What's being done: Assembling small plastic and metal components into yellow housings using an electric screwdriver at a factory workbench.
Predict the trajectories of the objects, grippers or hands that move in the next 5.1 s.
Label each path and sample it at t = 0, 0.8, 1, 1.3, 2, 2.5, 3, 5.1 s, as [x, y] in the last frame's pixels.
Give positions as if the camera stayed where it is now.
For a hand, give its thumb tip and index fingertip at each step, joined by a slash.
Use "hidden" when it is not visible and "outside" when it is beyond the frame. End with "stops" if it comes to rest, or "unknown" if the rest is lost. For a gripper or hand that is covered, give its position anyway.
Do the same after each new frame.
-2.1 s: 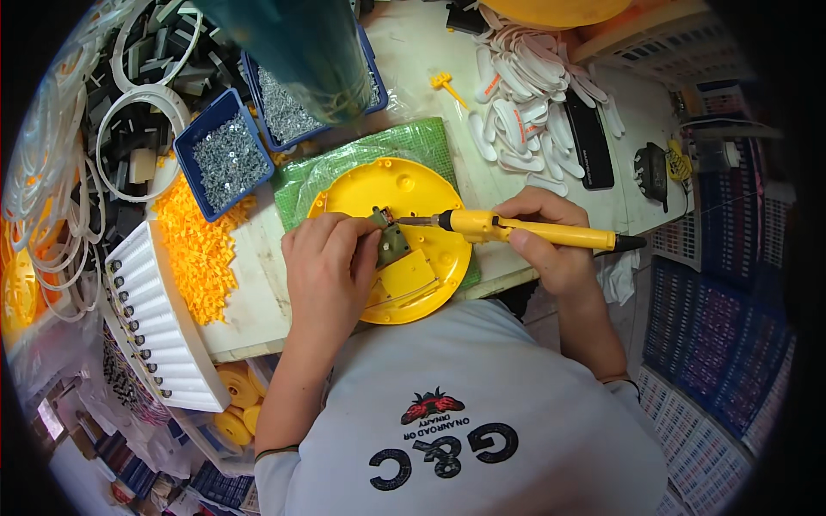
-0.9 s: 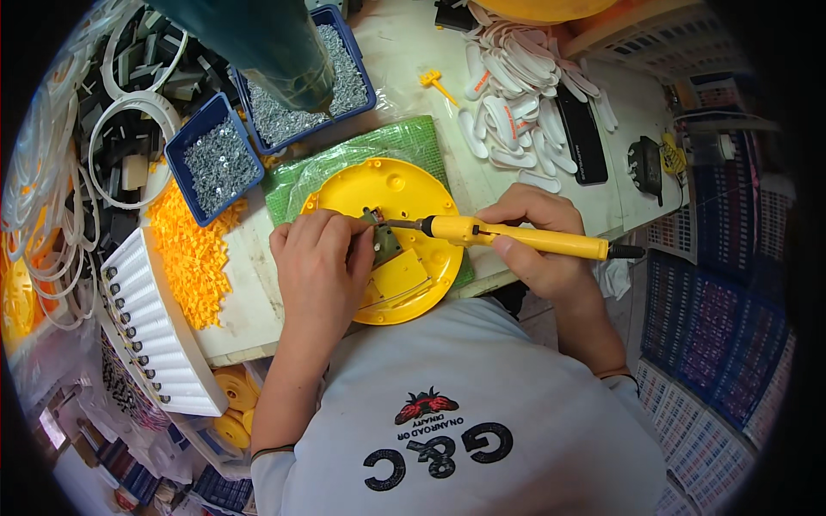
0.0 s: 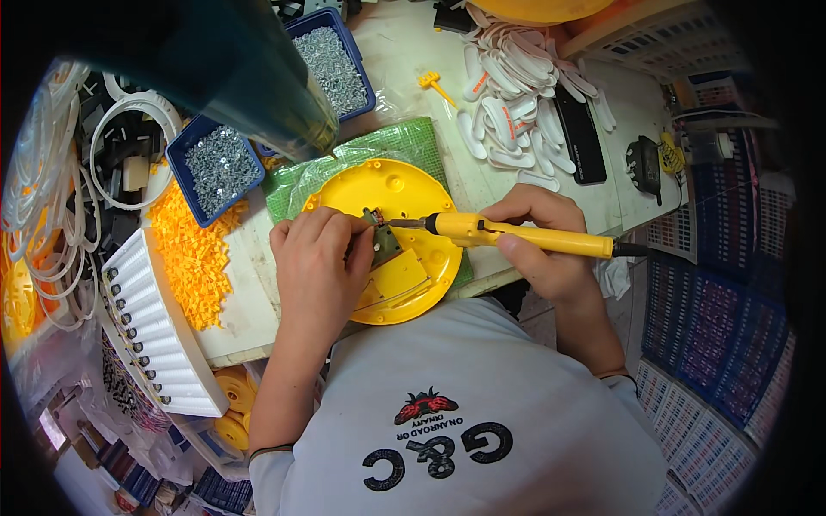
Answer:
yellow soldering iron: [511, 235] [524, 221] [526, 221] [531, 220] [524, 223] [524, 220] [518, 218] [504, 221]
round yellow base housing with gearbox: [382, 241] [382, 241] [382, 241] [383, 241] [381, 241] [378, 241] [363, 227] [363, 226]
right hand: [506, 244]/[492, 221] [525, 234]/[508, 205] [527, 233]/[509, 203] [532, 230]/[515, 197] [523, 233]/[506, 203] [524, 227]/[511, 182] [515, 220]/[511, 179] [495, 231]/[487, 186]

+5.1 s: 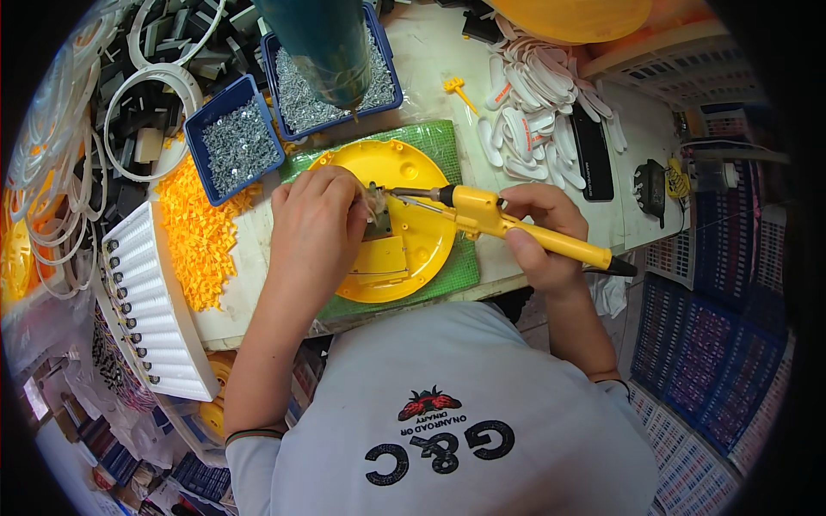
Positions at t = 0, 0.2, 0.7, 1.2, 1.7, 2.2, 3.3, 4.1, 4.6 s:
yellow soldering iron: [516, 227] [524, 226] [532, 229] [529, 229] [513, 239] [501, 238] [498, 237] [511, 236] [704, 247]
left hand: [366, 203]/[356, 200] [366, 204]/[356, 201] [366, 203]/[356, 202] [309, 193]/[295, 179] [335, 183]/[335, 173] [362, 194]/[357, 189] unknown
right hand: [507, 236]/[503, 192] [516, 232]/[513, 188] [521, 233]/[520, 190] [519, 231]/[518, 193] [500, 241]/[498, 199] [488, 239]/[487, 198] [485, 239]/[485, 198] [497, 238]/[496, 198] [660, 246]/[665, 222]

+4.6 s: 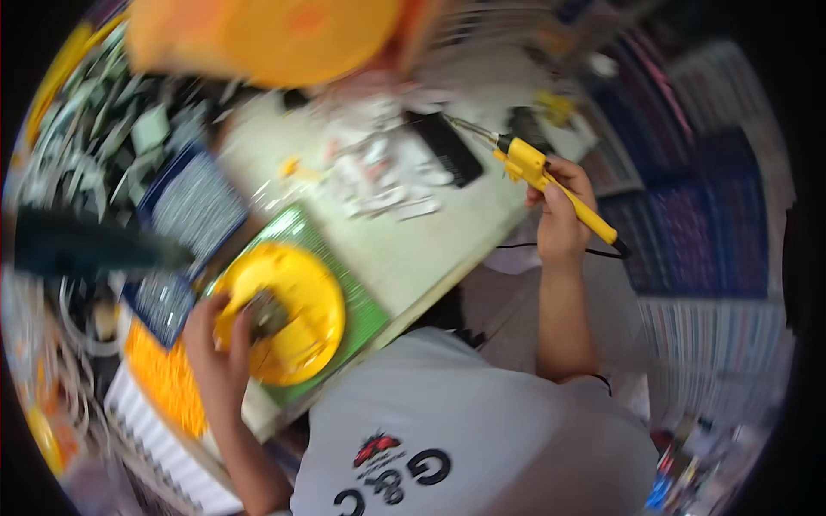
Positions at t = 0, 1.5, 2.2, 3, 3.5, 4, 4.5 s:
yellow soldering iron: [549, 182] [589, 148] stops
round yellow base housing with gearbox: [277, 313] [267, 330] [265, 329] [282, 325] [284, 314] stops
small round wired motor: hidden [250, 369] [249, 368] [262, 316] [255, 299] [261, 307] [267, 307]
left hand: [243, 321]/[225, 298] [238, 380]/[237, 367] [196, 363]/[191, 366] [193, 341]/[189, 341] [239, 338]/[237, 334] [248, 326]/[240, 317] [253, 325]/[243, 313]
right hand: [549, 190]/[545, 163] [256, 376]/[231, 368] [259, 379]/[234, 366] [271, 331]/[245, 325] [261, 307]/[242, 300] [269, 316]/[246, 311] [273, 315]/[250, 309]

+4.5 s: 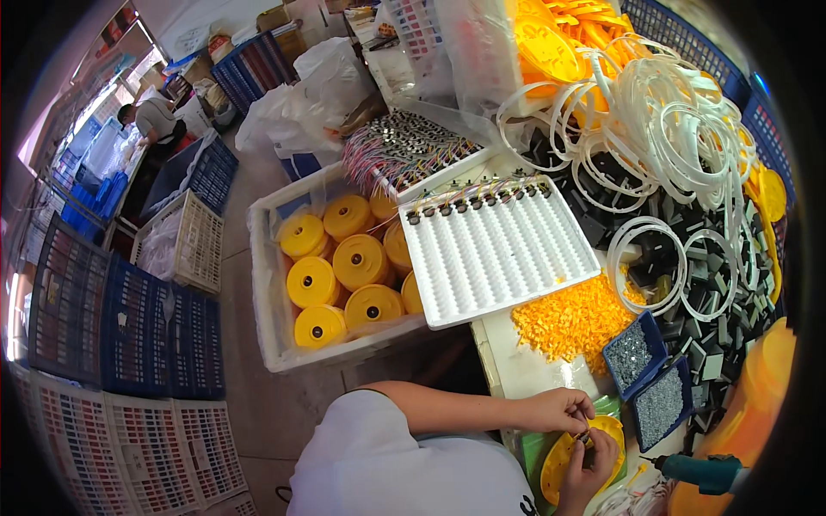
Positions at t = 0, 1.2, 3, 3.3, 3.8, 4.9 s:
left hand: [582, 430]/[590, 420] [574, 435]/[591, 423] [560, 417]/[579, 417] [562, 409]/[575, 408] stops
right hand: [580, 447]/[593, 433] [575, 451]/[588, 437] [569, 470]/[593, 457] [637, 484]/[642, 482] [647, 475]/[646, 479] [617, 443]/[624, 435]

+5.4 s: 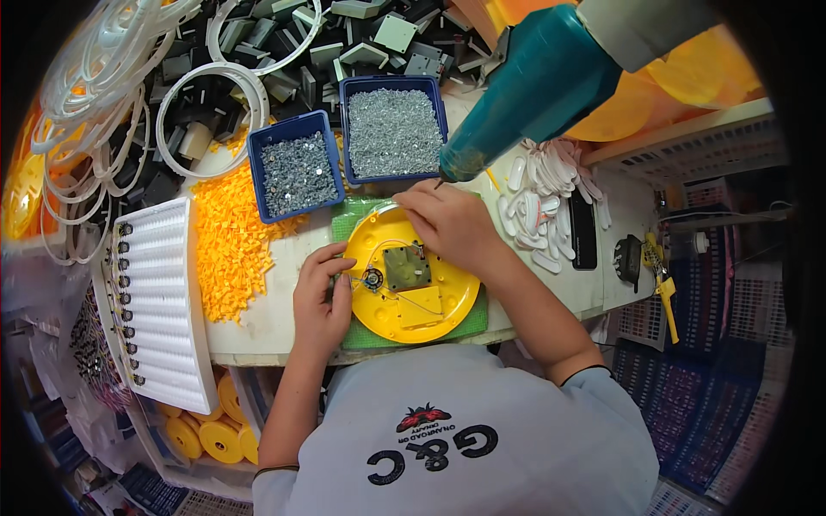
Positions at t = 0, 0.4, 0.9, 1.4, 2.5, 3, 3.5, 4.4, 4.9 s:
round yellow base housing with gearbox: [410, 272] [414, 272] [417, 277] [410, 274] [418, 276] [406, 267] [409, 278] [410, 274] [485, 292]
curved white plastic strip: [387, 206] [408, 205] [399, 205] [399, 205] [399, 205] [399, 205] [399, 205] [399, 205] hidden
left hand: [342, 277]/[349, 265] [346, 277]/[351, 263] [333, 276]/[340, 264] [341, 273]/[346, 259] [335, 269]/[339, 255] [351, 264]/[351, 249] [358, 267]/[360, 254] [327, 263]/[330, 248] [298, 284]/[356, 215]
right hand: [416, 214]/[405, 199] [460, 227]/[461, 218] [443, 234]/[444, 226] [449, 230]/[449, 223] unknown

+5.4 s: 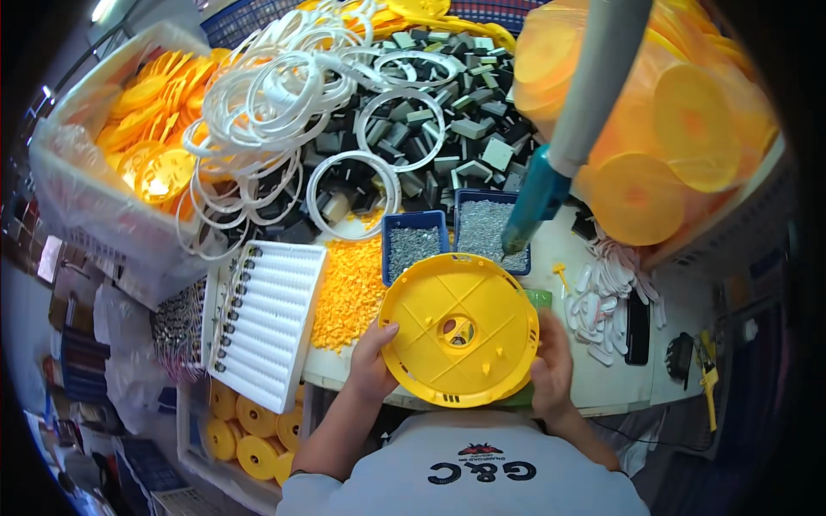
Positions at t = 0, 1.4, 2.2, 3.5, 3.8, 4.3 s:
yellow cover disc with center hole: [458, 330] [461, 329] [441, 388] [464, 348] stops
white plastic ring: hidden [345, 192] [446, 374] [465, 353] stops
left hand: [394, 325]/[416, 298] [268, 237]/[287, 214] [503, 362]/[517, 336] [367, 323]/[417, 304] [368, 331]/[419, 307] [412, 358]/[414, 317]
right hand: [540, 358]/[535, 331] [520, 351]/[506, 347] [504, 349]/[480, 347] [525, 320]/[521, 296] [524, 319]/[522, 302] [524, 321]/[525, 311]

